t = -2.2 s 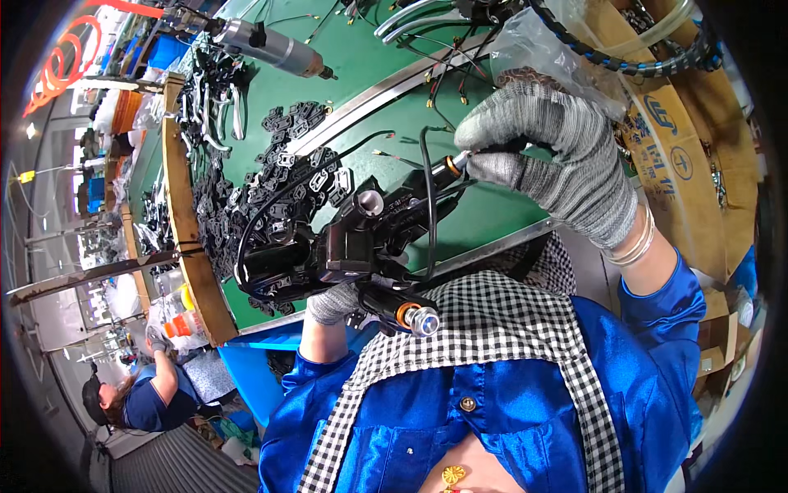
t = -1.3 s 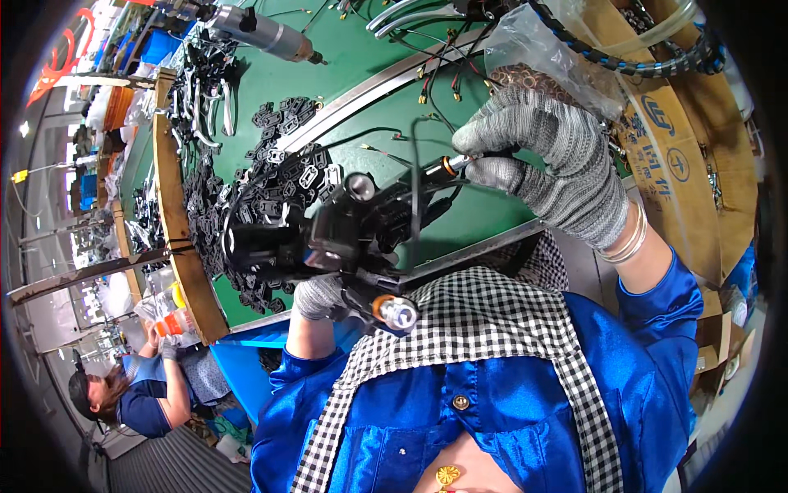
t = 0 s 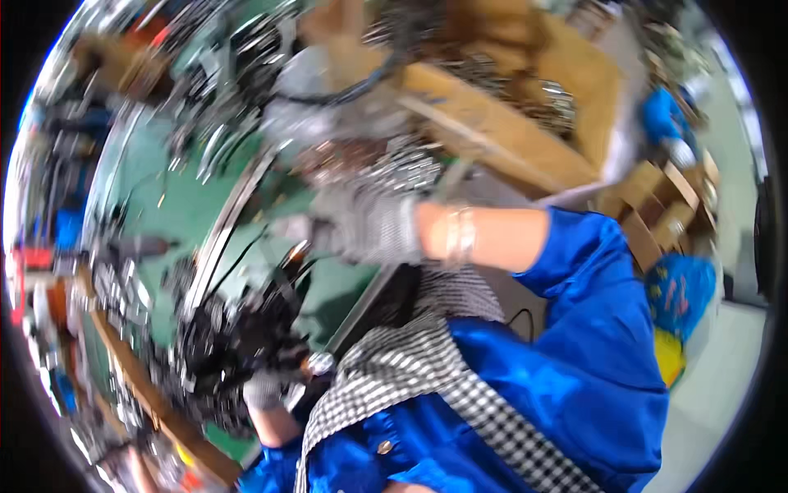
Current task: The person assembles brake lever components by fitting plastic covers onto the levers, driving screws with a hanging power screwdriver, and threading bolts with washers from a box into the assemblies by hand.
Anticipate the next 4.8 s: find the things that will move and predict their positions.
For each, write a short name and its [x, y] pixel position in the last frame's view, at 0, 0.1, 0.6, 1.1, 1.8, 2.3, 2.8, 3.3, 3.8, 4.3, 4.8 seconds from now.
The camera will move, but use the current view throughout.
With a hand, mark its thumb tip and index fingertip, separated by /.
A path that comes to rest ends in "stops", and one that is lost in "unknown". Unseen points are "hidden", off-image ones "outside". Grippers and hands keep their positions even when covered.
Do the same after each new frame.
bunch of black brake lever assemblies: [252, 335] [245, 333] [251, 310] [290, 296] [299, 301] [297, 298] [289, 310] [276, 304] [277, 301] [313, 258] [321, 269]
silver bolt with copper washers: [299, 251] [289, 250] [301, 230] hidden hidden hidden hidden hidden hidden hidden hidden
silver bolt with copper washers: hidden hidden hidden [549, 53] [232, 267] [258, 261] [269, 246] [275, 237] [283, 233] hidden hidden
silver bolt with copper washers: hidden hidden hidden hidden hidden hidden hidden hidden hidden [496, 70] [221, 299]
left hand: [294, 343]/[280, 314] [283, 337]/[268, 310] [289, 320]/[278, 297] [310, 343]/[306, 320] [314, 340]/[309, 311] [307, 334]/[301, 306] [296, 337]/[295, 304] [292, 319]/[289, 290] [289, 340]/[285, 315] [301, 300]/[290, 286] [298, 318]/[292, 310]
right hand: [285, 237]/[319, 223] [312, 197]/[348, 179] [560, 110]/[548, 101] [557, 49]/[543, 37] [241, 270]/[223, 252] [252, 255]/[251, 232] [268, 254]/[284, 219] [525, 63]/[524, 62] [540, 108]/[530, 93] [468, 75]/[462, 56] [231, 287]/[207, 288]

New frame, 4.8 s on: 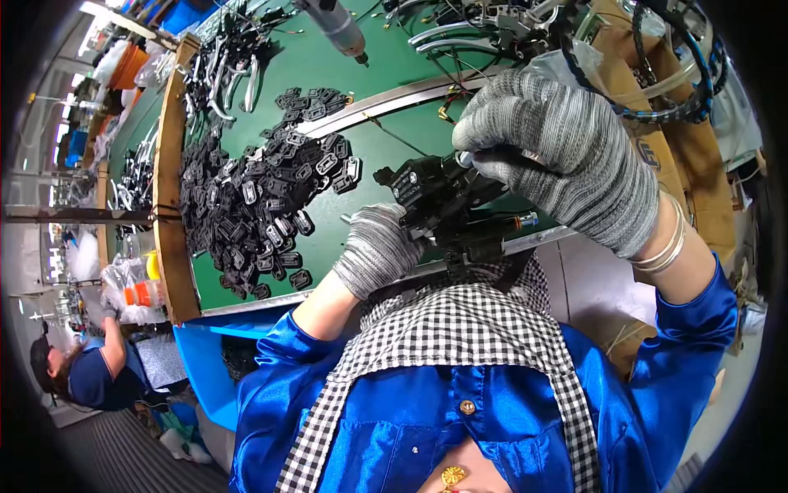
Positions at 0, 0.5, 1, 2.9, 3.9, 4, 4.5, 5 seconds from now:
bunch of black brake lever assemblies: [446, 207] [449, 205] [447, 202] [227, 169] [228, 58] [239, 43] hidden hidden
silver bolt with copper washers: [465, 159] [471, 150] [481, 142] hidden hidden hidden hidden hidden
left hand: [413, 233]/[411, 222] [416, 240]/[404, 236] [414, 235]/[392, 233] [234, 223]/[244, 188] [188, 62]/[184, 64] [183, 42]/[177, 42] [675, 179]/[699, 188] [678, 279]/[686, 243]
right hand: [484, 158]/[470, 135] [484, 157]/[471, 124] [471, 148]/[489, 128] [629, 138]/[627, 136] [476, 200]/[492, 200] [478, 197]/[493, 197] [550, 306]/[545, 300] [727, 290]/[724, 293]

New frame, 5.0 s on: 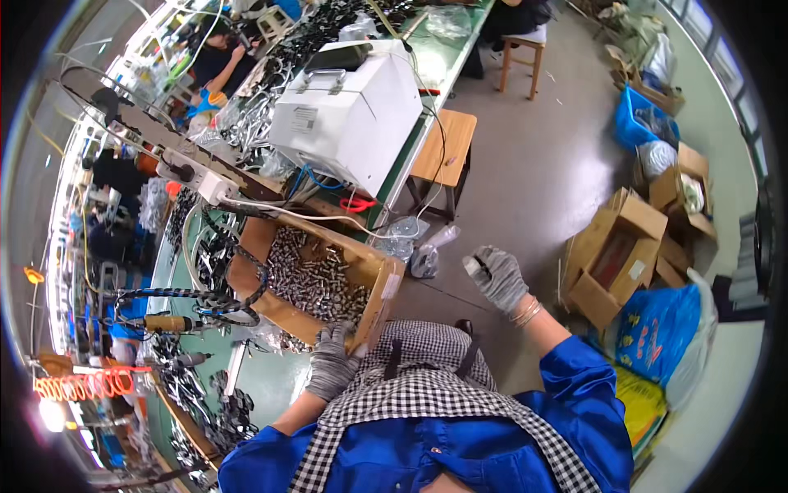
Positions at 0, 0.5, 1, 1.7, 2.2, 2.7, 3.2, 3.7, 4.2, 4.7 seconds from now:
black smartphone: [339, 57] [339, 57] [330, 60] [435, 39] [412, 53] stops
thin metal rod: hidden hidden hidden [391, 16] [391, 16] [391, 16] hidden hidden hidden outside
left hand: [365, 347]/[349, 325] [371, 255]/[361, 245] [356, 196]/[348, 187] [381, 124]/[373, 116] [411, 146]/[402, 143] [421, 159]/[412, 158] [424, 169]/[416, 171] [424, 171]/[418, 173] [431, 174]/[424, 176] [403, 169]/[398, 170]
right hand: [467, 259]/[475, 258] [359, 64]/[360, 44] [349, 71]/[343, 45] [449, 59]/[451, 54] [428, 84]/[429, 62] [398, 94]/[398, 96] [400, 89]/[392, 88] [399, 94]/[397, 95] [394, 97]/[386, 94] outside

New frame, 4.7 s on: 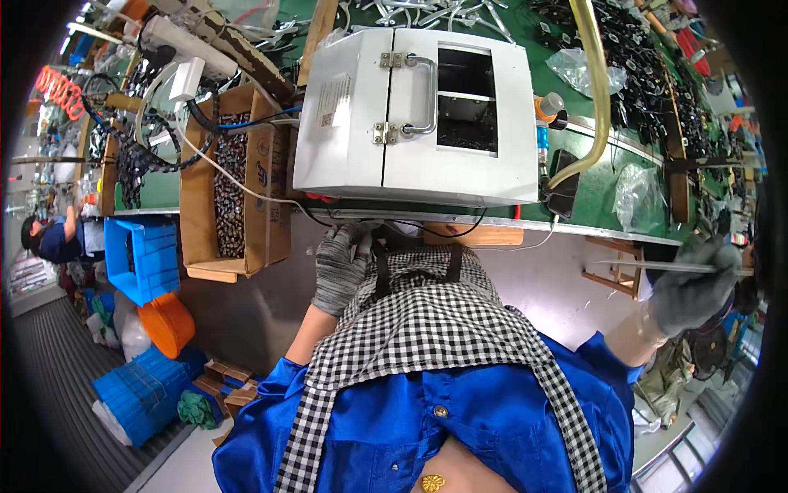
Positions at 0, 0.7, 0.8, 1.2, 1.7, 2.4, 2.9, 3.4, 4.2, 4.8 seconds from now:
thin metal rod: [659, 265] [501, 149] [512, 155] [580, 222] [561, 214] hidden hidden hidden hidden hidden
left hand: [370, 238]/[368, 231] [364, 241]/[364, 231] [365, 241]/[368, 231] [368, 245]/[370, 234] [389, 250]/[388, 241] [377, 260]/[377, 249] [373, 261]/[370, 251] [366, 276]/[363, 268] [334, 269]/[330, 263] [255, 213]/[253, 210]
right hand: [719, 257]/[711, 246] [492, 151]/[488, 139] [503, 153]/[499, 140] [634, 247]/[629, 228] [571, 239]/[573, 225] [650, 255]/[636, 244] [530, 208]/[527, 197] [528, 192]/[527, 176] [474, 248]/[468, 243] [357, 128]/[362, 107]

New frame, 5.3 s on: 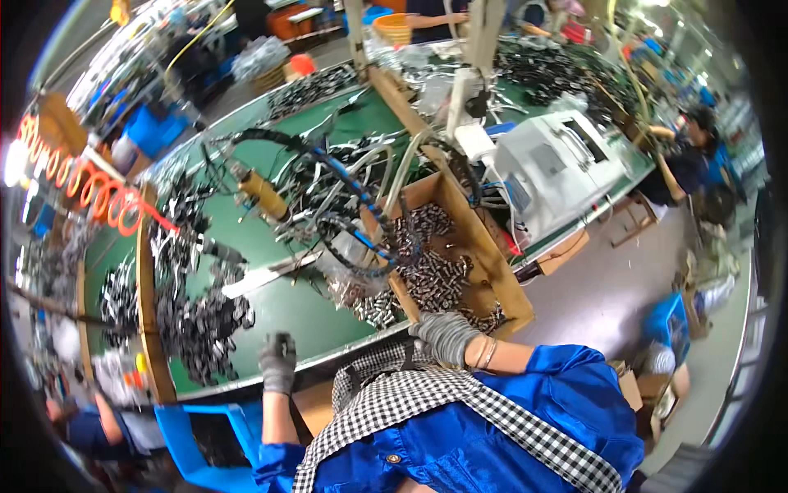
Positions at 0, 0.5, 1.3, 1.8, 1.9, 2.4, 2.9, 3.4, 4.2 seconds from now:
brake lever with silver handle and wire: hidden hidden hidden hidden hidden [270, 234] [266, 297] [253, 307] [276, 311]
brake lever with silver handle and wire: hidden hidden hidden hidden hidden hidden hidden [285, 306] [301, 322]
left hand: [292, 343]/[287, 337] [274, 205]/[255, 192] [291, 168]/[275, 161] [317, 191]/[308, 185] [308, 199]/[301, 195] [285, 219]/[282, 225] [275, 285]/[274, 284] [241, 283]/[246, 289] [260, 349]/[264, 338]
right hand: [418, 340]/[418, 332] [269, 268]/[269, 257] [345, 169]/[364, 163] [325, 177]/[350, 165] [321, 182]/[348, 168] [273, 223]/[284, 203] [286, 300]/[285, 277] [294, 301]/[283, 290] [317, 326]/[314, 322]

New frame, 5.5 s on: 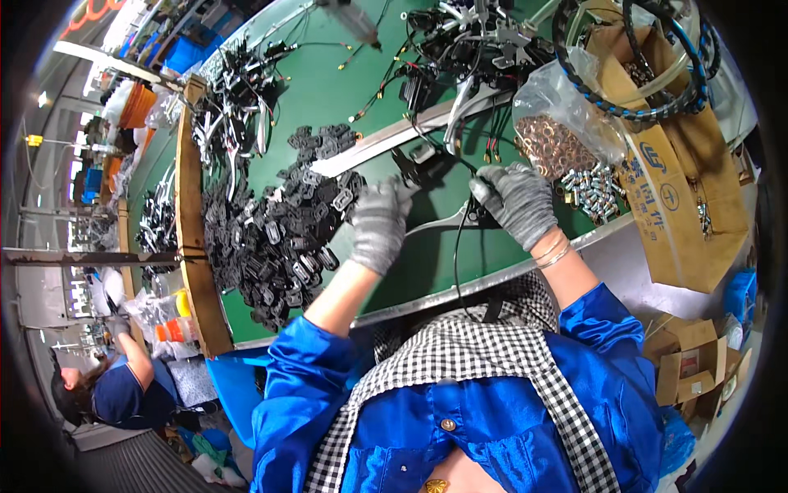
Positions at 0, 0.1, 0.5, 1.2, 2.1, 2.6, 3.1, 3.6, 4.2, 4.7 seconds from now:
brake lever with silver handle and wire: [419, 166] [437, 179] [420, 167] stops
brake lever with silver handle and wire: [472, 214] [477, 217] [477, 213] [453, 230] [491, 233] [503, 242] [493, 224] [492, 225] [490, 224] [481, 232]
brake lever with silver handle and wire: [419, 89] [419, 89] [420, 60] [445, 184] [495, 175] [495, 175] [495, 175] [495, 175] [495, 175] [444, 196]
brake lever with silver handle and wire: hidden hidden hidden hidden hidden hidden hidden [465, 79] [389, 85] [422, 136]
left hand: [407, 203]/[397, 180] [416, 211]/[408, 188] [423, 88]/[392, 58] [406, 208]/[368, 136] [449, 254]/[445, 239] [465, 264]/[471, 241] [444, 218]/[447, 204] [482, 87]/[468, 95] [375, 120]/[362, 111] [395, 171]/[392, 162]
right hand: [474, 188]/[486, 177] [476, 190]/[487, 179] [499, 186]/[508, 162] [455, 168]/[418, 188] [508, 254]/[514, 204] [514, 239]/[530, 209] [504, 235]/[519, 204] [508, 224]/[521, 200] [508, 218]/[521, 193] [471, 212]/[476, 173]

